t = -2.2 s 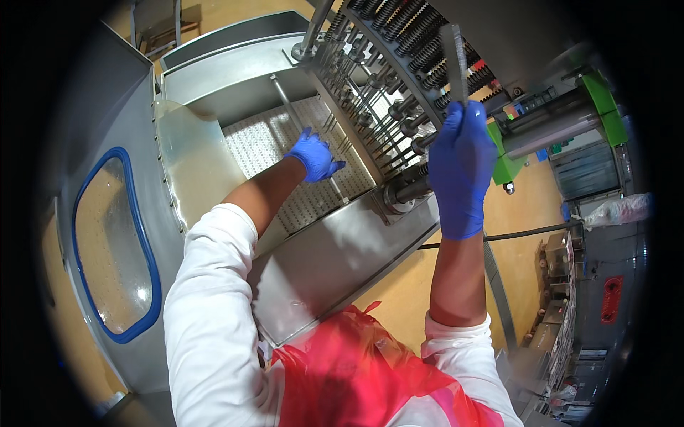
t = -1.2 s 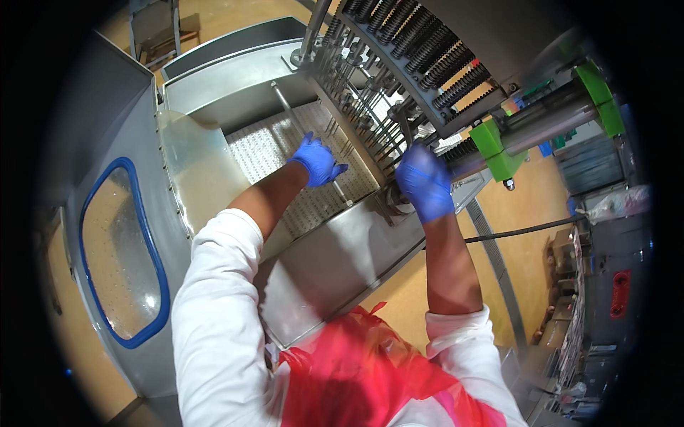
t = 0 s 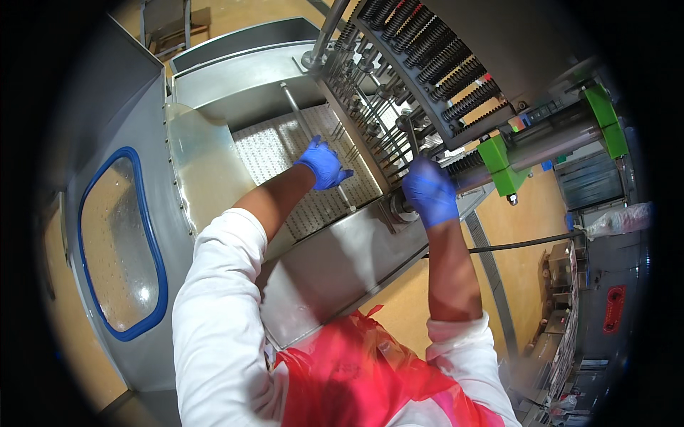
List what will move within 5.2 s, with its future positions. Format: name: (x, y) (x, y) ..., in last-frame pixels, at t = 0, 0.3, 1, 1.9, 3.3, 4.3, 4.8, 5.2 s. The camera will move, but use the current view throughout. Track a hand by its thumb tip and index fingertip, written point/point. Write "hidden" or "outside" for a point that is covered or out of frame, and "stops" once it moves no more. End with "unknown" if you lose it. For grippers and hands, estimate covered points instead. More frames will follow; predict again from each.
flat metal bar tool: (411, 142) (424, 121) hidden hidden hidden hidden hidden hidden
left hand: (351, 174)/(330, 174) (349, 175)/(328, 173) (332, 167)/(326, 161) (328, 172)/(324, 157) (338, 173)/(315, 135) (334, 180)/(308, 139) (327, 176)/(305, 137) (328, 168)/(312, 139)
right hand: (417, 157)/(419, 161) (425, 147)/(423, 142) (386, 217)/(386, 205) (383, 213)/(381, 204) (383, 203)/(377, 202) (384, 207)/(377, 205) (380, 210)/(376, 201) (385, 221)/(378, 205)

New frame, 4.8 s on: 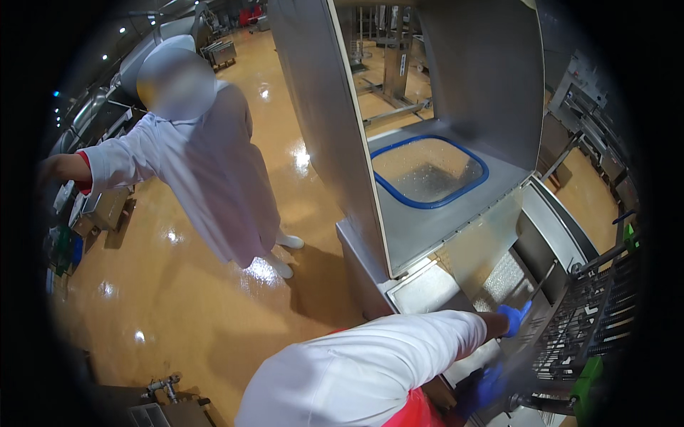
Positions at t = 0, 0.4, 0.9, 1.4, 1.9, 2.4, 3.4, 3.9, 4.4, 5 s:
flat metal bar tool: hidden hidden (536, 353) (585, 343) (566, 348) (596, 327) (596, 335) (566, 344) (606, 310) (563, 347)
left hand: (506, 329)/(529, 298) (513, 325)/(530, 302) (512, 328)/(511, 321) (514, 330)/(511, 326) stops
right hand: (499, 367)/(502, 365) (490, 374)/(501, 365) (524, 358)/(524, 353) (560, 357)/(564, 358) (563, 352)/(561, 358) (574, 345)/(572, 350) (575, 345)/(578, 349) (562, 349)/(561, 354) (583, 332)/(587, 337) (557, 353)/(555, 359)

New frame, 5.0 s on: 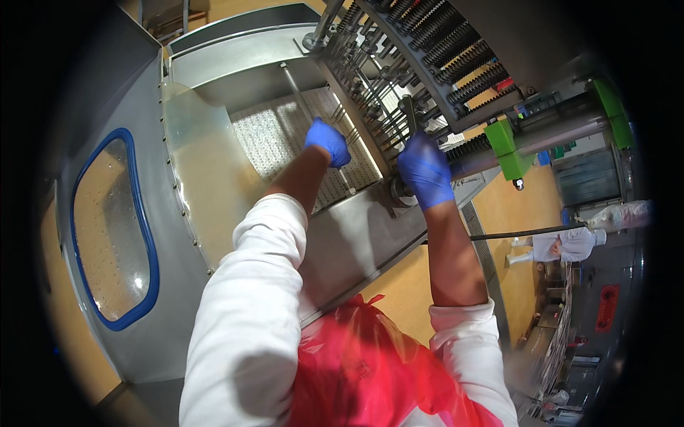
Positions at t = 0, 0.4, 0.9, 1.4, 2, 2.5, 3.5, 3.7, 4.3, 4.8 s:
flat metal bar tool: (410, 120) (408, 117) (416, 71) (462, 56) (395, 148) (465, 75) (436, 73) (408, 131) (415, 121) (408, 126)
right hand: (413, 132)/(416, 136) (414, 131)/(418, 134) (424, 107)/(424, 104) (424, 105)/(425, 101) (393, 172)/(398, 167) (443, 117)/(450, 107) (430, 114)/(435, 108) (413, 145)/(414, 145) (417, 140)/(423, 134) (415, 146)/(419, 145)

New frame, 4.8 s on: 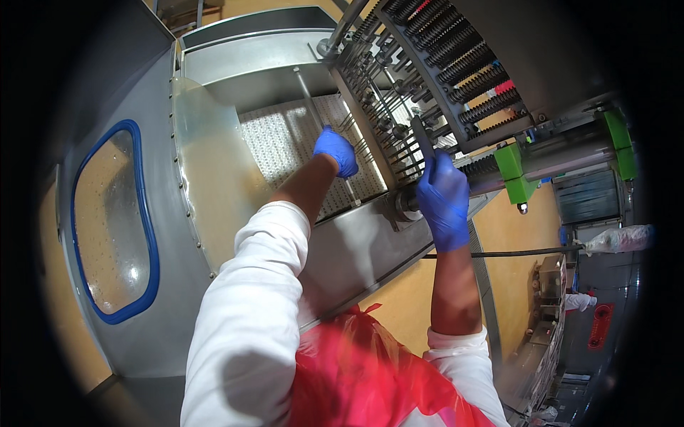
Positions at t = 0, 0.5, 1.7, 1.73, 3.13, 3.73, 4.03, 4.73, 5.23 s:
flat metal bar tool: (423, 142) (438, 153) (389, 176) (389, 174) (424, 146) (429, 144) (419, 145) (413, 149) (410, 191)
left hand: (346, 163)/(341, 159) (349, 162)/(342, 158) (389, 192)/(386, 195) (384, 190)/(380, 189) (418, 143)/(411, 135) (423, 144)/(413, 135) (409, 147)/(399, 139) (415, 147)/(402, 141) (395, 190)/(388, 180)
right hand: (428, 163)/(432, 163) (450, 170)/(462, 158) (368, 242)/(372, 225) (368, 247)/(370, 230) (382, 254)/(386, 245) (382, 253)/(385, 245) (379, 251)/(382, 244) (376, 254)/(380, 247) (419, 227)/(440, 211)

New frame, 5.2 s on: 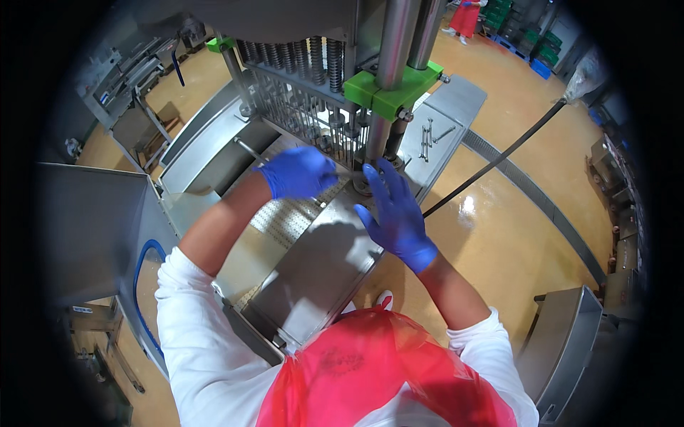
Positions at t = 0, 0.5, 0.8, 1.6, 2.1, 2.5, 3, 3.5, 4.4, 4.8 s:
flat metal bar tool: (346, 174) (366, 135) (362, 153) (361, 143) (364, 149) (365, 142) (362, 146) (361, 124) (369, 127) (362, 109)
left hand: (330, 182)/(324, 177) (320, 186)/(315, 190) (316, 188)/(311, 195) stops
right hand: (364, 198)/(368, 174) (370, 162)/(373, 161) (365, 161)/(374, 162) (370, 155)/(380, 160) (369, 165)/(380, 168) (376, 158)/(384, 164) (369, 159)/(381, 165) (369, 150)/(377, 153) (377, 148)/(383, 154) (370, 141)/(380, 147)

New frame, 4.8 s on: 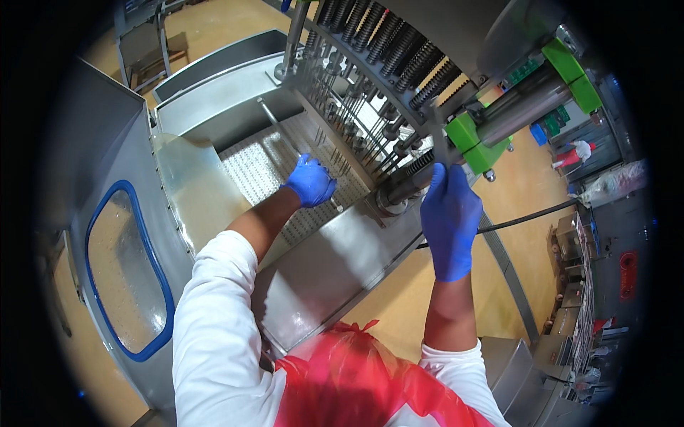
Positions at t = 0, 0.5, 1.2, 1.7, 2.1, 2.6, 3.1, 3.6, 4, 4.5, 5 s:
flat metal bar tool: (439, 139) (412, 169) (411, 168) (431, 160) (413, 165) (442, 151) (419, 159) (403, 170) (404, 238) (471, 252) (458, 163)
left hand: (332, 185)/(320, 187) (338, 181)/(325, 183) (337, 181)/(324, 184) (336, 183)/(324, 185) (337, 182)/(326, 185) (336, 183)/(323, 185) (334, 178)/(321, 180) (333, 181)/(322, 182) (329, 180)/(318, 182) (335, 165)/(332, 163) (368, 138)/(378, 132)
right hand: (436, 172)/(438, 180) (419, 182)/(421, 187) (419, 179)/(423, 185) (425, 176)/(425, 186) (418, 183)/(422, 188) (424, 180)/(423, 190) (419, 180)/(422, 190) (406, 186)/(409, 194) (412, 262)/(414, 265) (467, 263)/(459, 260) (463, 165)/(469, 158)

